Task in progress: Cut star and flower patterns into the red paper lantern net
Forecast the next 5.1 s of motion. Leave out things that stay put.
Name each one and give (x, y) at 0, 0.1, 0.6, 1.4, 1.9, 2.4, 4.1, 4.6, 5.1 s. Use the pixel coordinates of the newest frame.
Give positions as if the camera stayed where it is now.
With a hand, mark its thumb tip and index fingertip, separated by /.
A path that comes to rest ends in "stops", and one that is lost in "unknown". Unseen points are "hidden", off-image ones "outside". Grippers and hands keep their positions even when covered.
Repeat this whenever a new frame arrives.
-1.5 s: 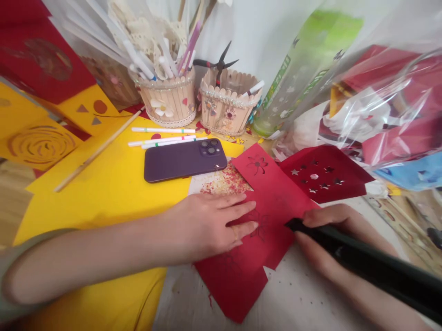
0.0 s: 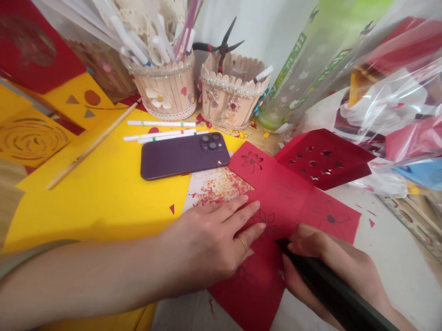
dark green craft knife: (331, 291) (331, 291) (359, 287) (346, 287) (348, 291) (340, 296) (361, 295) (350, 300) (359, 295)
left hand: (257, 244)/(263, 225) (257, 244)/(264, 225) (256, 244)/(263, 224) (248, 246)/(260, 216) stops
right hand: (290, 249)/(298, 265) (290, 250)/(300, 267) (298, 245)/(306, 249) (279, 242)/(287, 253) (278, 246)/(282, 263) (283, 252)/(286, 273) (287, 249)/(295, 268) (286, 249)/(294, 272) (286, 250)/(293, 267)

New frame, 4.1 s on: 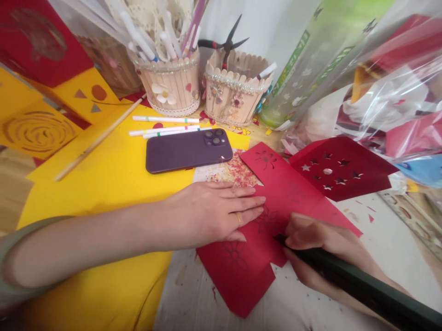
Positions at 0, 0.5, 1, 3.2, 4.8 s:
dark green craft knife: (359, 285) (350, 290) (361, 288) hidden hidden
left hand: (248, 238)/(260, 211) (250, 238)/(260, 210) (248, 239)/(260, 210) (258, 223)/(260, 174) unknown

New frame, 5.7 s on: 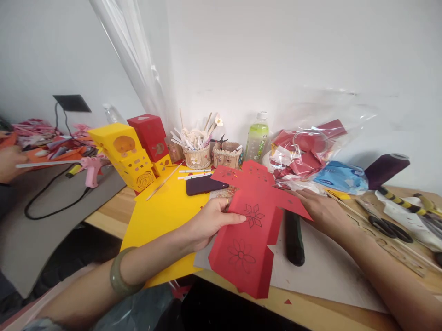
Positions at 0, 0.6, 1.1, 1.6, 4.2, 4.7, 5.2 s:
red paper lantern net: (256, 204) (276, 192) (286, 188) (288, 188) (306, 217) (307, 215) (269, 173)
left hand: (254, 222)/(254, 209) (270, 211)/(270, 204) (274, 212)/(281, 209) (274, 210)/(282, 210) (276, 223)/(276, 215) (276, 222)/(276, 215) (257, 186)/(254, 180)
right hand: (292, 202)/(285, 201) (275, 207)/(271, 208) (274, 203)/(270, 197) (274, 205)/(270, 200) unknown

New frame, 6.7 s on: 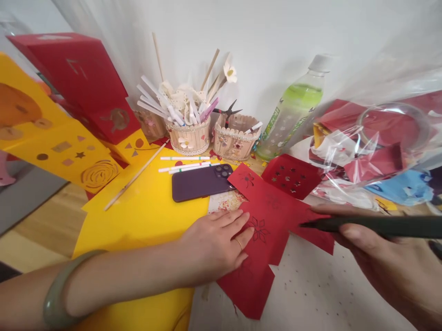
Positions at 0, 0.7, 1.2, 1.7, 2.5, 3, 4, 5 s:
red paper lantern net: (266, 213) (268, 202) (268, 200) (267, 198) (267, 200) (267, 201) (267, 202) (276, 215)
dark green craft knife: (376, 226) (326, 231) (321, 236) (314, 246) (308, 246) (308, 247) (310, 249) (411, 320)
left hand: (248, 252)/(251, 229) (251, 248)/(254, 221) (252, 248)/(254, 222) (252, 244)/(254, 220) (251, 244)/(253, 221) (252, 245)/(253, 220) (252, 243)/(253, 219) (249, 220)/(257, 189)
right hand: (330, 220)/(306, 209) (283, 218)/(270, 207) (266, 224)/(259, 217) (270, 222)/(268, 220) (266, 223)/(263, 223) (266, 224)/(264, 227) (265, 225)/(263, 226) (300, 214)/(305, 210)

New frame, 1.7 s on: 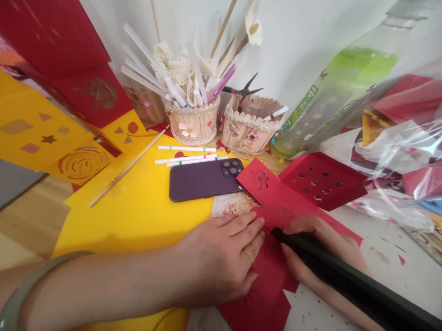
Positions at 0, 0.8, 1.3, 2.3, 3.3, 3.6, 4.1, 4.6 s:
red paper lantern net: (287, 208) (286, 209) (286, 210) (286, 212) (297, 230) (369, 199) hidden hidden
dark green craft knife: (352, 283) (343, 279) (342, 281) (344, 284) outside outside hidden hidden
left hand: (264, 267)/(267, 232) (263, 266)/(266, 232) (264, 267)/(266, 232) (264, 264)/(266, 231) (261, 231)/(274, 195) (273, 205)/(274, 183) unknown
right hand: (288, 238)/(287, 237) (282, 237)/(280, 240) (284, 241)/(282, 246) (282, 241)/(280, 244) (336, 237)/(349, 236) (411, 314)/(364, 298) unknown

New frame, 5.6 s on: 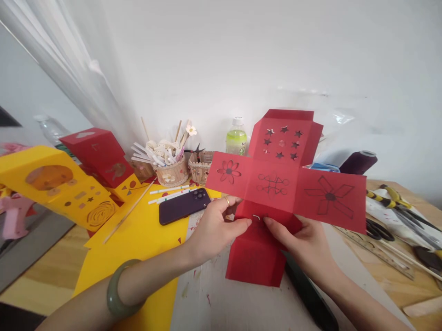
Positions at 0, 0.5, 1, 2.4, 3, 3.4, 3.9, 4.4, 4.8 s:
red paper lantern net: (271, 193) (273, 193) (262, 191) (249, 180) (254, 182) (268, 183) (284, 195) (252, 183) (248, 184)
left hand: (253, 219)/(256, 211) (257, 220)/(258, 215) (254, 211)/(254, 203) (251, 207)/(252, 194) (252, 211)/(260, 202) (252, 215)/(263, 210) (253, 218)/(268, 221) (249, 210)/(256, 203) (250, 210)/(255, 198)
right hand: (266, 216)/(260, 210) (267, 216)/(262, 210) (270, 214)/(266, 219) (266, 215)/(255, 214) (268, 211)/(260, 202) (269, 210)/(260, 209) (265, 213)/(261, 213) (266, 212)/(258, 205) (265, 210)/(255, 203)

